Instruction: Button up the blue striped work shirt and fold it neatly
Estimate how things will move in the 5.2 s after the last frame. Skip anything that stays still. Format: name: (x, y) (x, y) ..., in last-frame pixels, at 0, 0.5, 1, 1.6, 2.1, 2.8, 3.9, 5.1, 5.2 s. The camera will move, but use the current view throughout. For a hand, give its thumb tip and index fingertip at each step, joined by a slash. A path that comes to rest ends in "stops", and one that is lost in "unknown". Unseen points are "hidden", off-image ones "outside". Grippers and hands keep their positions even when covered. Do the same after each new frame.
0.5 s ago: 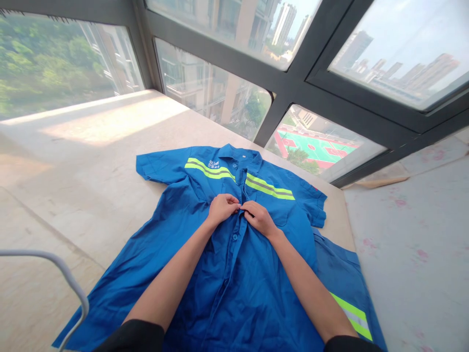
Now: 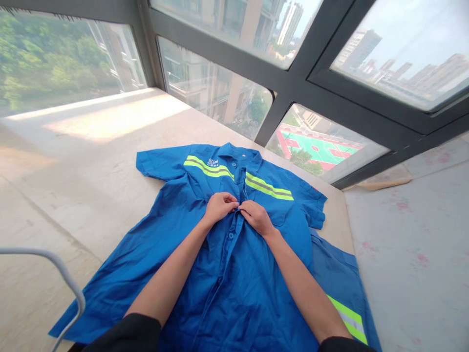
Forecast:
left hand: (237, 204)/(236, 204) (238, 203)/(237, 203) (236, 214)/(240, 206) (234, 210)/(238, 207) (233, 210)/(240, 207) (233, 209)/(237, 201) (236, 213)/(238, 200) (151, 154)/(153, 152) (151, 150)/(155, 149)
right hand: (241, 210)/(236, 210) (241, 208)/(234, 202) (241, 208)/(235, 206) (243, 207)/(235, 208) (242, 207)/(236, 207) (239, 212)/(236, 210) (264, 224)/(265, 209) (291, 204)/(286, 205) (293, 203)/(288, 205)

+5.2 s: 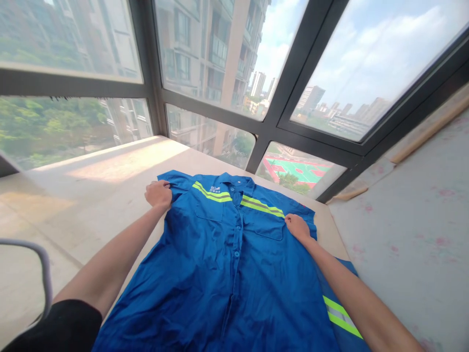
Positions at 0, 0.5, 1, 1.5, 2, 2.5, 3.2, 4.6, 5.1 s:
blue work shirt with reflective stripes: (236, 255) (235, 253) (238, 241) (237, 243) (238, 243) (237, 242) (236, 239) stops
left hand: (166, 185)/(168, 184) (194, 187)/(196, 180) (236, 202)/(232, 202) (236, 200)/(232, 199) (242, 195)/(241, 199) (240, 207)/(244, 206) (238, 206)/(239, 209) (241, 204)/(241, 205) (241, 203)/(241, 204)
right hand: (288, 219)/(284, 221) (270, 210)/(265, 205) (246, 206)/(238, 201) (246, 208)/(245, 207) (246, 207)/(245, 209) (247, 203)/(243, 205) stops

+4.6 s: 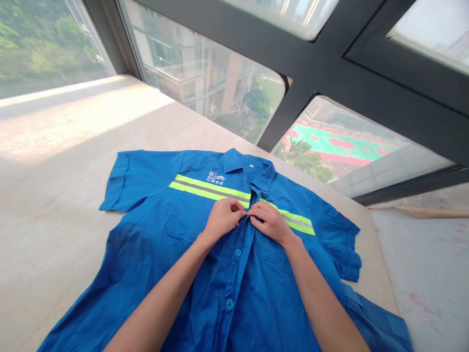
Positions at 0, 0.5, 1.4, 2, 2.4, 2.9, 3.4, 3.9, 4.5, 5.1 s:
right hand: (251, 215)/(246, 216) (251, 215)/(246, 217) (250, 214)/(240, 208) (249, 213)/(242, 212) (251, 213)/(243, 213) (252, 211)/(244, 213) (249, 210)/(244, 212) (251, 217)/(249, 216) (248, 218)/(250, 225) (247, 219)/(251, 228)

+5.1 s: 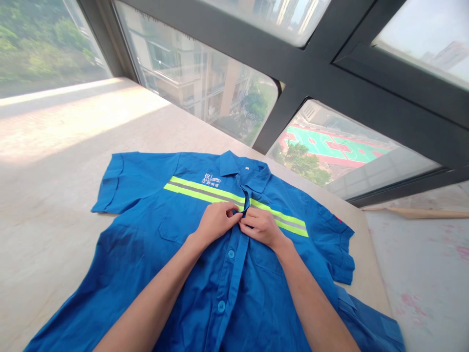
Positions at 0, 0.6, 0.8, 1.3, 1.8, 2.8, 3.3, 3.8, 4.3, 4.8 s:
blue work shirt with reflective stripes: (225, 280) (225, 280) (225, 279) (226, 280) (225, 276) (225, 267) (217, 297) outside outside outside
left hand: (238, 214)/(238, 214) (238, 212)/(237, 216) (238, 211)/(236, 218) (237, 211)/(237, 216) (235, 211)/(237, 206) (241, 213)/(244, 199) (235, 231)/(235, 210) (211, 273)/(210, 261) (208, 244)/(212, 218) (212, 241)/(214, 239)
right hand: (240, 221)/(244, 230) (240, 222)/(240, 228) (240, 224)/(241, 230) (241, 220)/(240, 217) (241, 215)/(245, 218) (258, 201)/(254, 196) (251, 209)/(243, 203) (225, 260)/(218, 225) (226, 250)/(206, 233) (241, 255)/(234, 253)

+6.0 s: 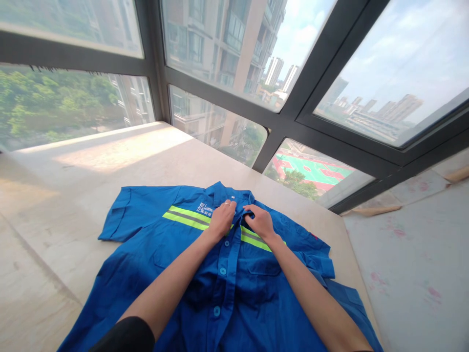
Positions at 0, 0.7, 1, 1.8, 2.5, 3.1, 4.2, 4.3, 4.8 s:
blue work shirt with reflective stripes: (221, 287) (220, 282) (220, 282) (222, 278) stops
right hand: (247, 214)/(242, 211) (237, 212)/(237, 216) (232, 213)/(240, 214) (238, 217)/(236, 208) stops

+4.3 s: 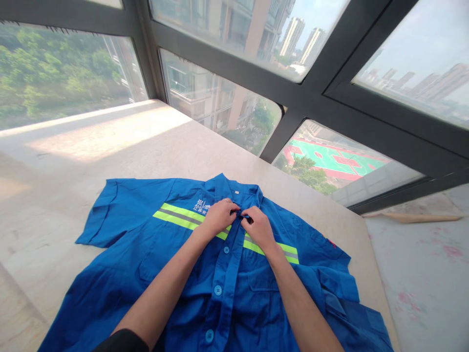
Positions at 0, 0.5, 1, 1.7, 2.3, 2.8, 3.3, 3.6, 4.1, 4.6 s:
left hand: (234, 213)/(240, 211) (238, 211)/(239, 213) (239, 209)/(240, 211) (240, 209)/(241, 212) (234, 214)/(241, 212) (235, 212)/(240, 211) (239, 207)/(241, 208) (240, 207)/(243, 209) (244, 213)/(244, 210) (237, 213)/(243, 210)

